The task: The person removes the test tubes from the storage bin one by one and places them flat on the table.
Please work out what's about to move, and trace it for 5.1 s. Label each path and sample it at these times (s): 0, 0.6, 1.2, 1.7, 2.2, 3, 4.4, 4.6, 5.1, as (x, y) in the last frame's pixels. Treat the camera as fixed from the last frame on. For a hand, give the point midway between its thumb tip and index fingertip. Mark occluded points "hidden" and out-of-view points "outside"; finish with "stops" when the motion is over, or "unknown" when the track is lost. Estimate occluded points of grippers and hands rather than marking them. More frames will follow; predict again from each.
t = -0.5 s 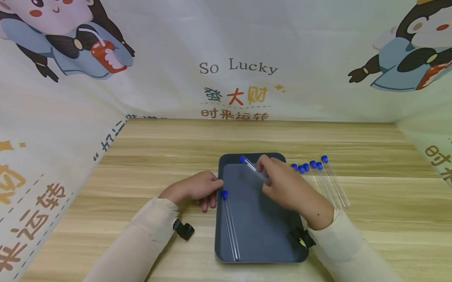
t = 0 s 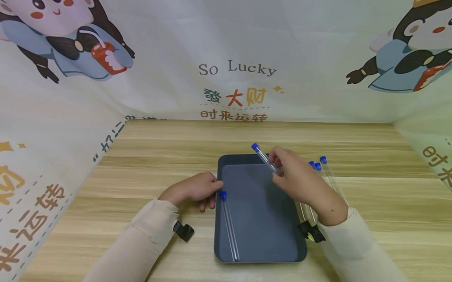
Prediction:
clear test tube with blue cap: (275, 170) (311, 166) (333, 173) (343, 174) (345, 180) (344, 183) hidden hidden hidden
right hand: (264, 166) (296, 161) (316, 165) (323, 166) (327, 171) (325, 175) (307, 158) (304, 159) (289, 167)

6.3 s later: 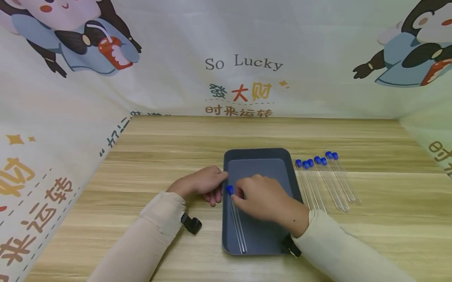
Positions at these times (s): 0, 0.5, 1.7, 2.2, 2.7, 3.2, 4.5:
clear test tube with blue cap: (237, 220) (234, 220) (241, 215) (250, 206) (270, 183) (301, 181) (335, 173)
right hand: (231, 196) (229, 207) (236, 205) (243, 198) (262, 180) (291, 180) (318, 164)

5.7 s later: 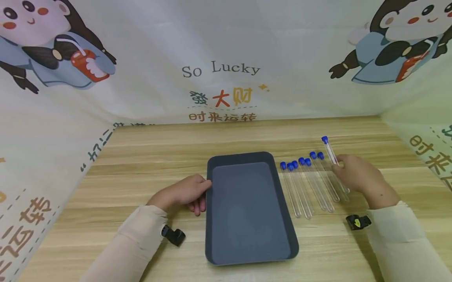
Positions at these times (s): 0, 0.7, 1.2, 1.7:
clear test tube with blue cap: (337, 166) (336, 173) (336, 177) (335, 179)

